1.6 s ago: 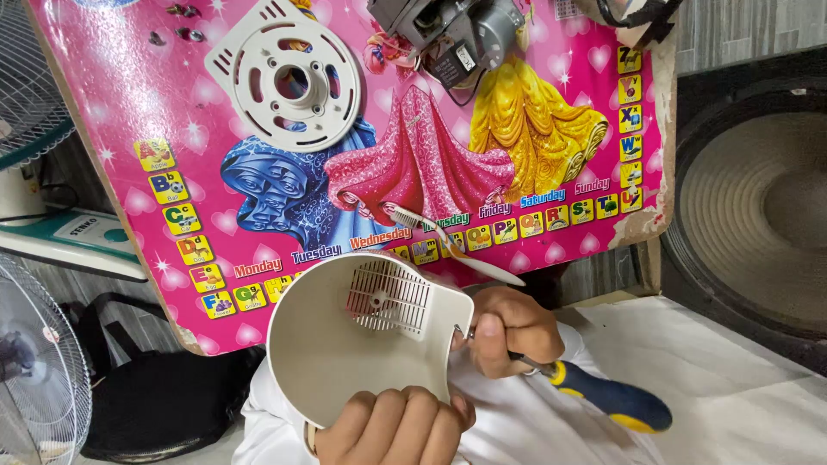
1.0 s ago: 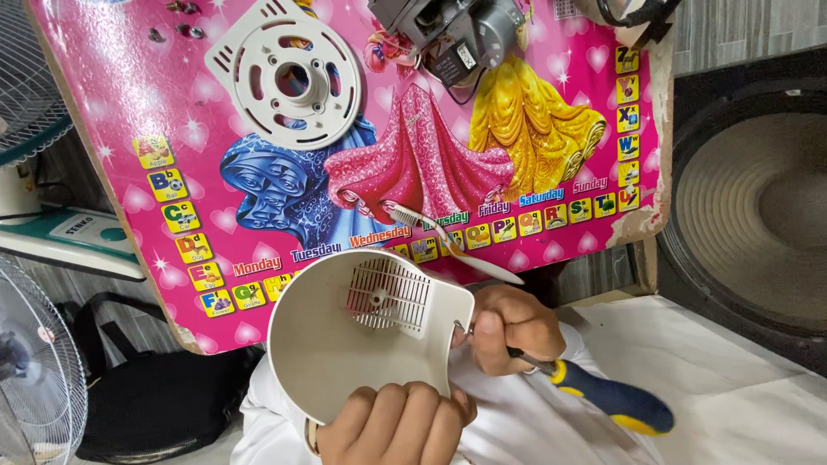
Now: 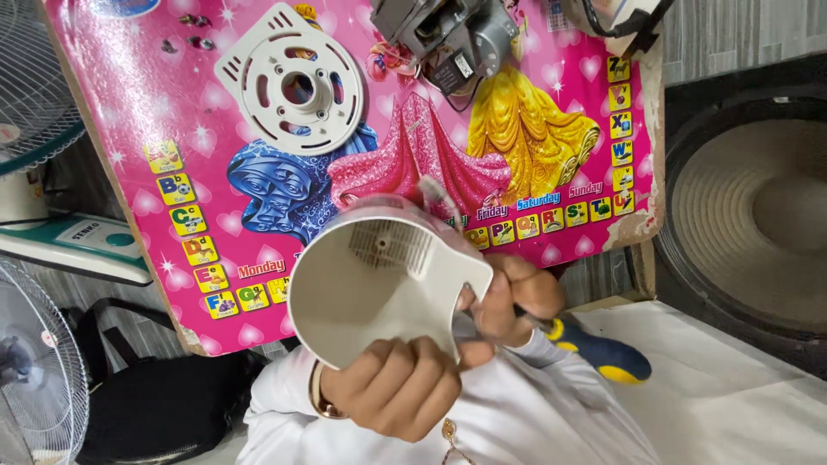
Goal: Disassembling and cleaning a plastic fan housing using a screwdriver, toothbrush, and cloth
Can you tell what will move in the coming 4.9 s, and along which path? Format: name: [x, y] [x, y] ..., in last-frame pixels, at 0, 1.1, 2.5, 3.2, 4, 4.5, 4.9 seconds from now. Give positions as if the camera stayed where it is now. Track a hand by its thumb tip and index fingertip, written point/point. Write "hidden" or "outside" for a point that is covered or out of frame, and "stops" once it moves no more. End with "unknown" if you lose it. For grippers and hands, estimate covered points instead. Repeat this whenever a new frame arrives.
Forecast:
white plastic fan motor housing: [384, 284] [419, 305] [427, 309] [370, 286] [362, 196] [397, 189] [440, 230]
blue and yellow screwdriver: [571, 338] [570, 358] [571, 360] [677, 256] [502, 157] stops
white and orange toothbrush: [457, 245] [457, 245] [457, 245] [457, 245] [457, 245] [562, 299] [519, 285]
left hand: [482, 344]/[440, 349] [444, 217]/[454, 206] [452, 222]/[463, 206] [346, 236]/[403, 188] [297, 274]/[304, 232] [405, 282]/[383, 199] [461, 245]/[468, 148]
right hand: [492, 276]/[462, 277] [501, 269]/[522, 282] [497, 260]/[510, 282] [562, 230]/[583, 255] [500, 237]/[515, 220] [566, 297]/[557, 281] [483, 260]/[484, 246]

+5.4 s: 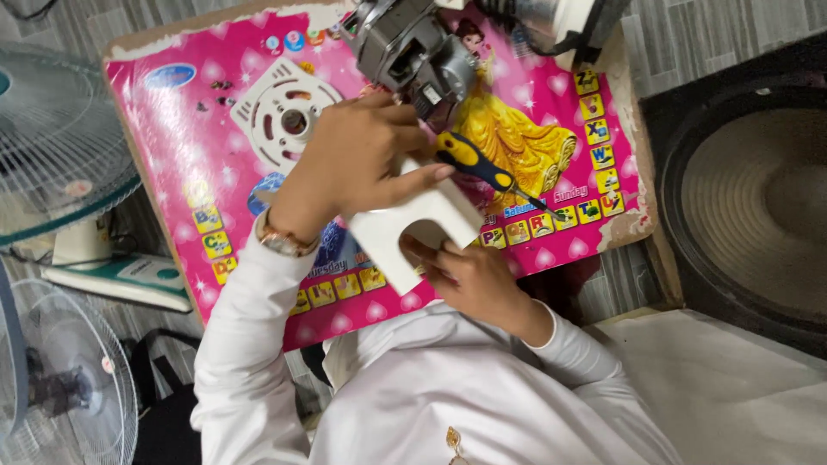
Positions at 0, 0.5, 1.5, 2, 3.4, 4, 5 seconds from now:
white plastic fan motor housing: [411, 222] [410, 215] [376, 197] [379, 203] [375, 209] [373, 215] [360, 225]
white and orange toothbrush: hidden hidden hidden hidden [610, 234] [436, 282] [410, 266]
left hand: [443, 174]/[416, 163] [418, 151]/[419, 146] [376, 121]/[397, 131] [379, 130]/[398, 140] [370, 135]/[397, 140] [374, 141]/[384, 138] [281, 180]/[341, 171]
right hand: [419, 267]/[420, 266] [438, 249]/[448, 235] [448, 222]/[434, 196] [444, 222]/[449, 223] [676, 230]/[673, 233] [452, 294]/[461, 295] [401, 292]/[419, 281]

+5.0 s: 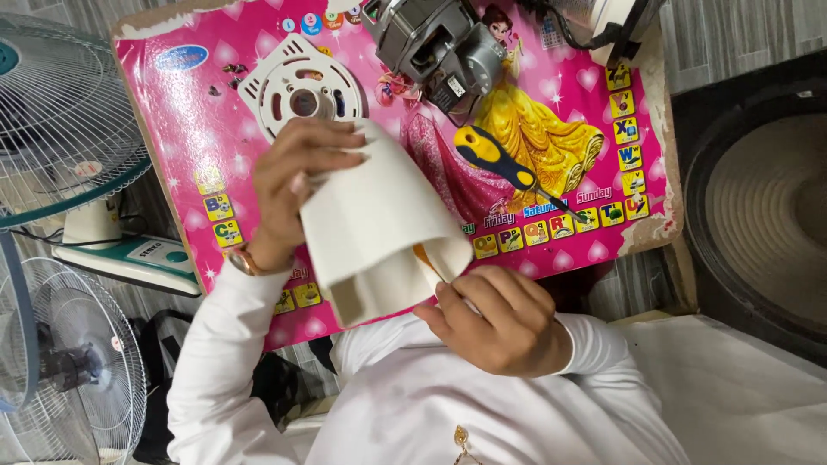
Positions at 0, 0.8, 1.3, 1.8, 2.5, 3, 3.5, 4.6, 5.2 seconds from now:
white plastic fan motor housing: [379, 222] [394, 212] [394, 214] [388, 214] [390, 212] [386, 208] [383, 205] [344, 225] [344, 225]
white and orange toothbrush: [430, 267] hidden hidden hidden hidden [494, 333] [668, 282] [697, 366] [639, 266]
maroon cloth: [572, 287] [572, 287] [572, 287] [572, 287] [572, 287] [572, 287] [572, 287] [706, 304] [560, 248]
left hand: [300, 174]/[360, 163] [319, 182]/[374, 160] [317, 186]/[374, 164] [316, 198]/[373, 172] [319, 196]/[372, 169] [310, 191]/[360, 165] [336, 221]/[365, 192] [539, 354]/[559, 282] [484, 252]/[489, 259]
right hand: [419, 293]/[440, 284] [408, 297]/[415, 290] [392, 303]/[402, 303] [369, 292]/[390, 298] [382, 312]/[394, 305] [581, 354]/[544, 345] [683, 247]/[686, 240] [596, 277]/[598, 258] [747, 258]/[707, 250]

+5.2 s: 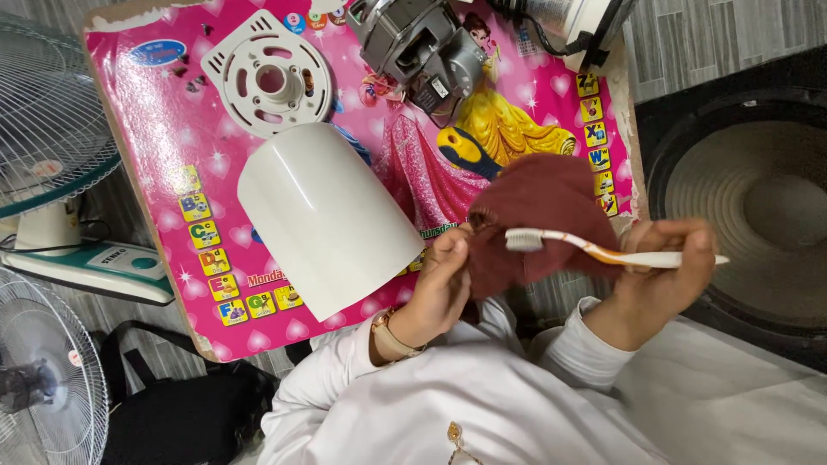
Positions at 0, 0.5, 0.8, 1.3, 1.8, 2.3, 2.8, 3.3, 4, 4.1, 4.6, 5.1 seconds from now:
white plastic fan motor housing: [327, 217] [327, 217] [327, 217] [327, 217] [327, 217] [327, 217] [357, 210] [368, 219] [359, 217] stops
white and orange toothbrush: [607, 254] [558, 260] [569, 279] [577, 269] [680, 250] [653, 240] [592, 296] [414, 258] [405, 308] [400, 310] [414, 297] [407, 291]
maroon cloth: [540, 220] [515, 208] [523, 236] [516, 267] [502, 233] [491, 220] stops
left hand: [464, 245]/[469, 252] [490, 257]/[460, 218] [487, 265]/[472, 262] [504, 296]/[502, 305] [485, 266]/[486, 225] [369, 356]/[382, 284] [360, 261]/[385, 163] [383, 237]/[412, 170] [375, 272]/[403, 183] [371, 277]/[407, 180] [370, 275]/[399, 182] [370, 269]/[397, 178]
right hand: [701, 242]/[666, 238] [629, 256]/[603, 264] [641, 268]/[614, 278] [621, 220]/[610, 254] [757, 245]/[729, 254] [720, 223]/[692, 244] [679, 284]/[632, 293] [404, 286]/[416, 263] [374, 269]/[382, 272] [375, 271]/[386, 274] [386, 270]/[388, 269] [397, 255]/[392, 245]

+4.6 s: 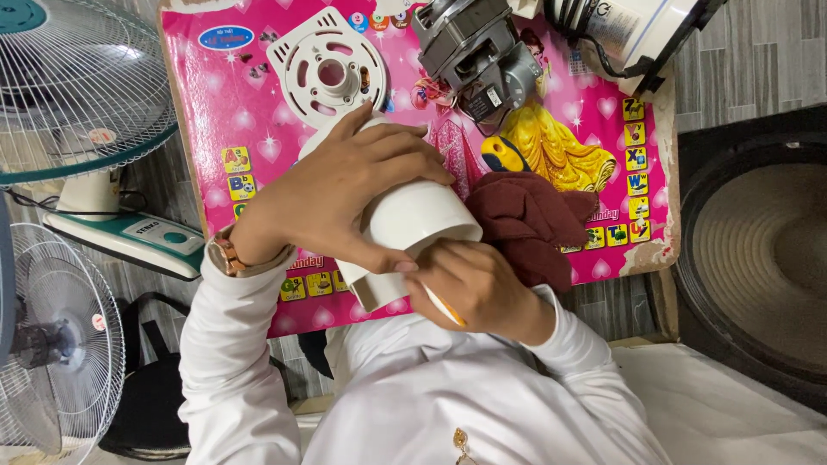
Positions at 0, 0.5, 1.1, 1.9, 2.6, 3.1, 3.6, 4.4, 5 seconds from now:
white and orange toothbrush: [439, 302] [434, 295] [426, 287] [408, 299] [405, 317] [414, 332] [423, 347] [596, 265] [436, 266]
left hand: [402, 275]/[440, 188] [402, 270]/[440, 183] [388, 265]/[429, 182] [387, 275]/[436, 181] [395, 285]/[441, 186] [392, 271]/[442, 176] [406, 292]/[456, 221] [380, 279]/[438, 193] [391, 276]/[438, 186]
right hand: [413, 272]/[417, 272] [425, 259]/[422, 248] [412, 272]/[410, 275] [388, 266]/[396, 269] [383, 278]/[380, 285] [387, 262]/[399, 270] [446, 385]/[466, 386] [624, 279]/[637, 272] [443, 281]/[447, 276]

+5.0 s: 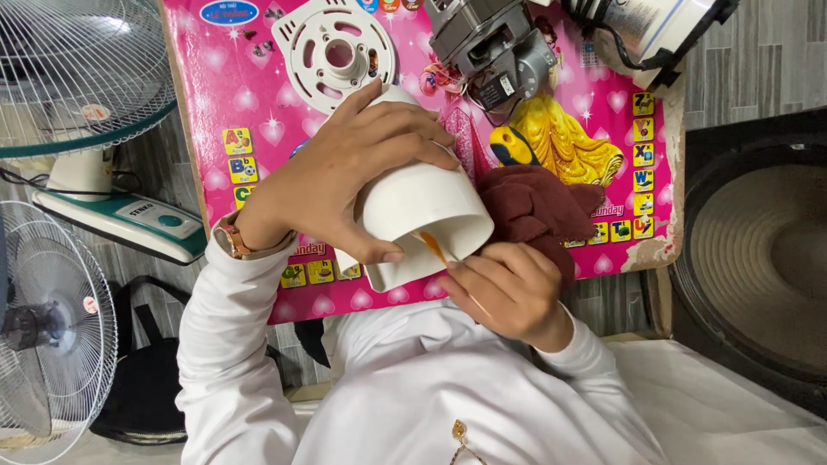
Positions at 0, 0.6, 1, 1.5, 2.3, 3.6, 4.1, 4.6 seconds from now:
white plastic fan motor housing: [408, 198] [411, 195] [415, 193] [410, 193] [416, 197] [401, 265] [397, 268] [395, 269]
white and orange toothbrush: [439, 254] [499, 288] [410, 284] [392, 289] [629, 245] [564, 320] [415, 313] [456, 356]
left hand: [395, 263]/[447, 171] [399, 259]/[452, 164] [399, 263]/[451, 165] [400, 258]/[446, 165] [395, 264]/[451, 177] [442, 280]/[476, 238] [448, 290]/[472, 255] [444, 284]/[470, 253]
right hand: [445, 270]/[451, 265] [536, 332]/[535, 298] [389, 278]/[402, 249] [393, 343]/[395, 300] [712, 281]/[686, 254] [619, 350]/[610, 333] [418, 340]/[421, 316] [429, 327]/[424, 303]

